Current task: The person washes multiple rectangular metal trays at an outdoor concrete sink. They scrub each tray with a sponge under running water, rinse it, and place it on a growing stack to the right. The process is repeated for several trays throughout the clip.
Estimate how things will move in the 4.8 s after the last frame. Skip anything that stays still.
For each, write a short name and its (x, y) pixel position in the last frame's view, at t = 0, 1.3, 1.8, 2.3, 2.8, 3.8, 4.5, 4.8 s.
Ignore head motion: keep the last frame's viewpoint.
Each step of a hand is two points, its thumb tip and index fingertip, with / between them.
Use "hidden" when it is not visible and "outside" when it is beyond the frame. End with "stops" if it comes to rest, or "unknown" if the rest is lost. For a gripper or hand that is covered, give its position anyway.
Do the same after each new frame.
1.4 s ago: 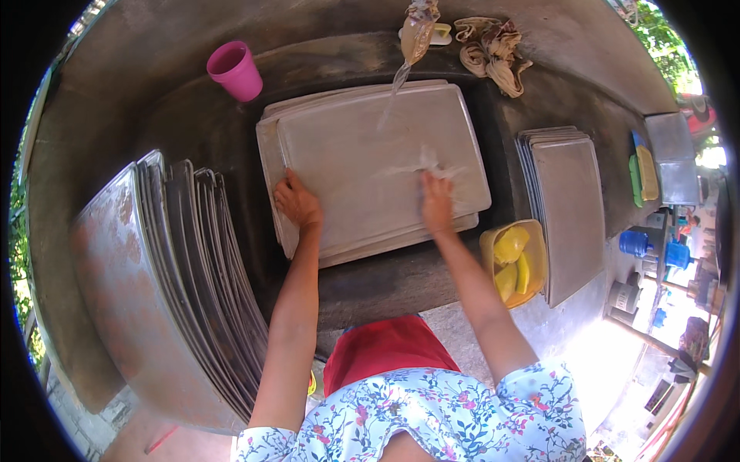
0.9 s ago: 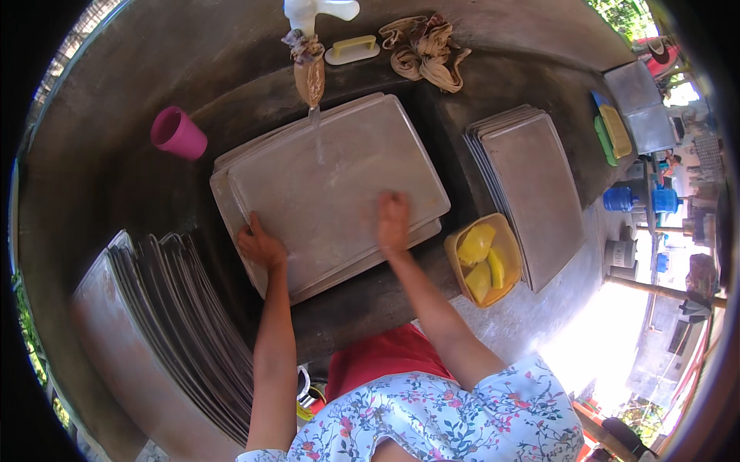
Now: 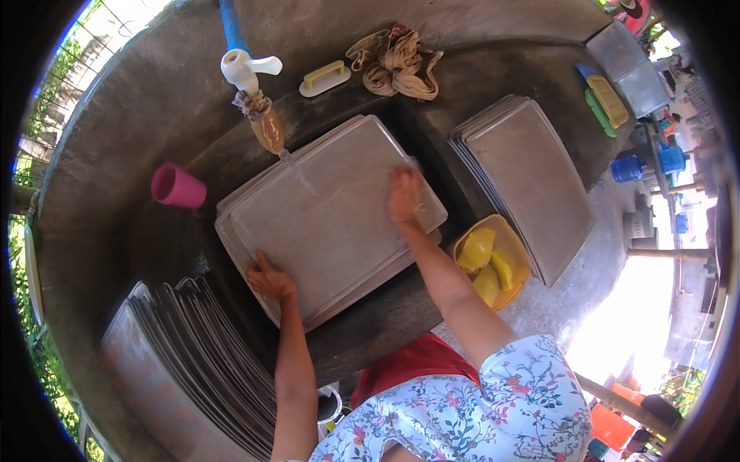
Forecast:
rectangular metal tray: (330, 217) (415, 163) (569, 189) (546, 191) (532, 183) stops
rectangular metal tray: hidden (333, 218) (333, 218) (333, 218) (333, 218) (318, 225) stops
steel wool scrubber: hidden (551, 169) (594, 282) (572, 279) (564, 237) hidden hidden hidden
left hand: (265, 265)/(256, 250) (308, 203)/(312, 212) (452, 144)/(450, 134) (441, 164)/(427, 142) (371, 200)/(364, 184) (271, 288)/(257, 283) stops
right hand: (387, 195)/(388, 179) (543, 180)/(534, 145) (601, 269)/(606, 249) (577, 267)/(582, 249) (557, 222)/(561, 214) (357, 142)/(355, 133) (304, 227)/(294, 218) (261, 203)/(253, 190)

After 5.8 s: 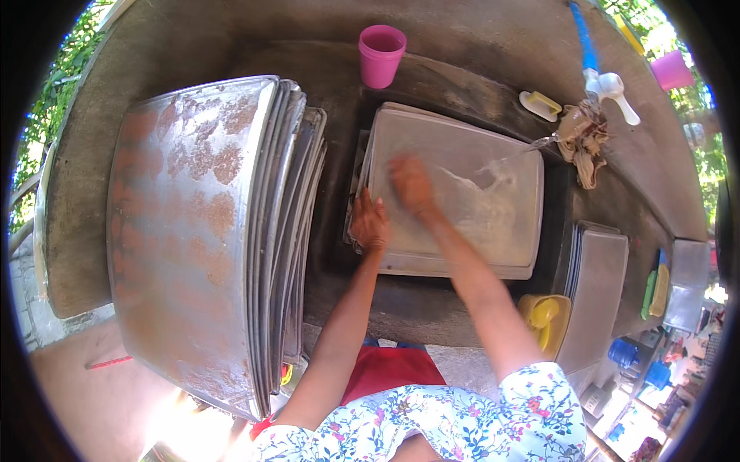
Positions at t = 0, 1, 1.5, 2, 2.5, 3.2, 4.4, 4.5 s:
rectangular metal tray: (453, 191) (456, 198) (453, 197) (448, 197) (456, 197) (460, 196) (604, 285) (599, 296)
left hand: (377, 199)/(367, 189) (366, 192)/(360, 192) (360, 193)/(355, 190) (357, 194)/(351, 186) (359, 188)/(353, 178) (348, 183)/(344, 175) (565, 201)/(569, 176) (575, 218)/(582, 192)
right hand: (401, 192)/(400, 177) (431, 233)/(434, 215) (438, 205)/(442, 190) (480, 151)/(487, 143) (508, 250)/(511, 248) (534, 240)/(537, 238) (585, 359)/(588, 356) (574, 363)/(576, 361)

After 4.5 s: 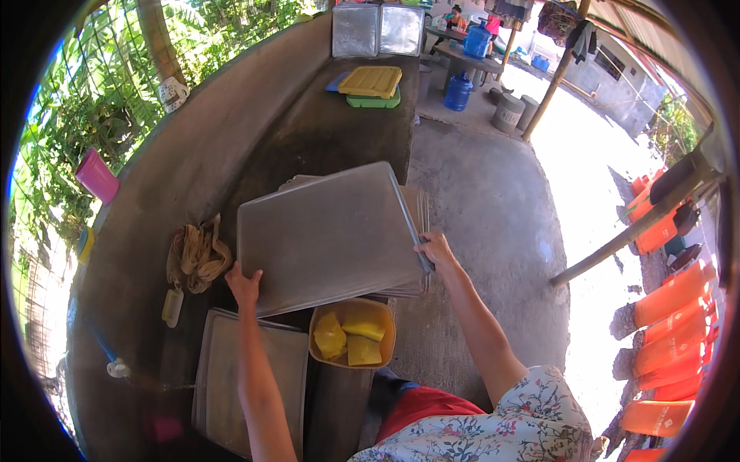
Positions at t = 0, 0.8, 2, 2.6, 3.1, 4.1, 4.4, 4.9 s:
steel wool scrubber: (424, 258) hidden hidden hidden hidden (232, 428) stops
left hand: (258, 275)/(235, 264) (254, 428)/(239, 433) (248, 438)/(241, 444) (246, 442)/(242, 444) (245, 438)/(240, 444) (245, 431)/(236, 443) stops
right hand: (415, 249)/(415, 243) (259, 356)/(252, 347) (222, 385)/(213, 367) (226, 399)/(218, 394) (230, 399)/(228, 398) (234, 383)/(229, 375) (234, 368)/(229, 358) (237, 371)/(226, 362)

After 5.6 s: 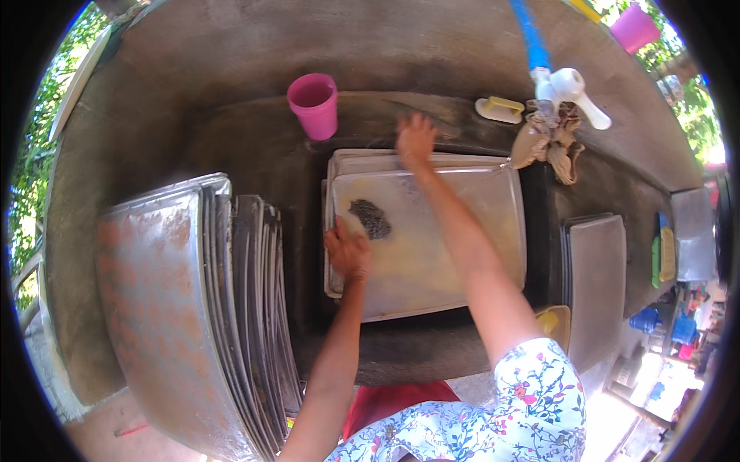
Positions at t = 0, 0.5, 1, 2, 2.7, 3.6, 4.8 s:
rectangular metal tray: (428, 240) (427, 240) (429, 240) (430, 224) (430, 221) (428, 230) (432, 227)
steel wool scrubber: (370, 217) (437, 194) (373, 185) (373, 251) (355, 298) (414, 203) hidden
left hand: (358, 234)/(338, 218) (349, 237)/(334, 220) (348, 237)/(336, 219) (343, 222)/(340, 221) (347, 219)/(339, 218) (340, 222)/(335, 218) (420, 240)/(407, 216)
right hand: (398, 135)/(399, 131) (418, 192)/(420, 184) (372, 201)/(371, 201) (364, 253)/(361, 247) (361, 288)/(358, 286) (396, 213)/(405, 199) (484, 170)/(488, 160)

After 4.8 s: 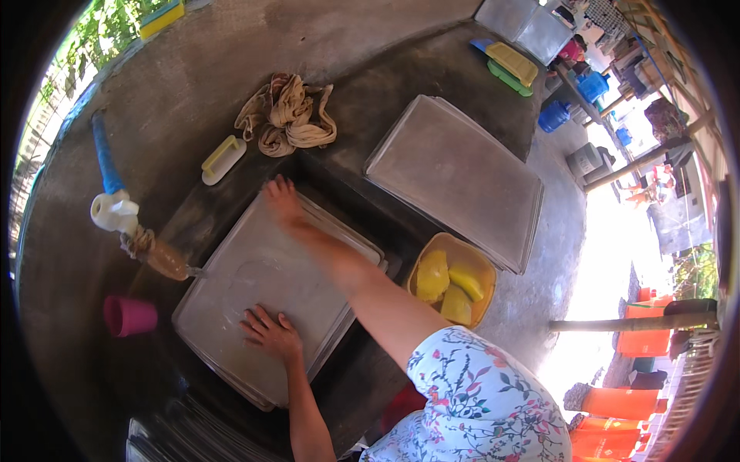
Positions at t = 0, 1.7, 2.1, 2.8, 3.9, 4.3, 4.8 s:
rectangular metal tray: (277, 295) (269, 296) (275, 294) (275, 297) (265, 340) (357, 306) (475, 190)
steel wool scrubber: hidden hidden hidden hidden (367, 297) (439, 311) (478, 263)
left hand: (279, 313)/(254, 308) (243, 372)/(231, 375) (241, 373)/(234, 373) (241, 364)/(240, 368) (215, 393)/(208, 388) (253, 374)/(247, 362) (359, 188)/(352, 181)
right hand: (270, 207)/(266, 196) (316, 240)/(316, 223) (222, 312)/(219, 304) (249, 319)/(245, 308) (356, 278)/(357, 274) (443, 283)/(440, 262) (494, 249)/(498, 244)

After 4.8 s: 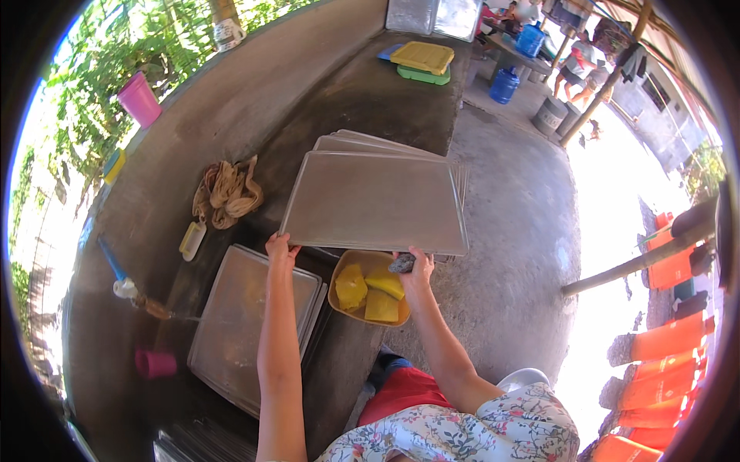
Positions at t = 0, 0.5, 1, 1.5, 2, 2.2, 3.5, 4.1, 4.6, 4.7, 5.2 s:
steel wool scrubber: (402, 263) (318, 288) (272, 317) (240, 337) (217, 351) (225, 357) (279, 389) hidden hidden hidden hidden
left hand: (288, 233)/(284, 229) (285, 268)/(272, 262) (259, 402)/(250, 399) (258, 401)/(249, 399) (261, 400)/(250, 398) (260, 398)/(247, 395) (247, 386)/(243, 390) (248, 391)/(239, 391) stops
right hand: (412, 247)/(420, 240) (315, 274)/(314, 272) (244, 320)/(237, 311) (240, 272)/(234, 266) (234, 350)/(222, 347) (239, 324)/(229, 317) (279, 390)/(273, 393) (290, 296)/(280, 289) (292, 308)/(285, 300) (284, 273)/(277, 263) (272, 276)/(267, 267)

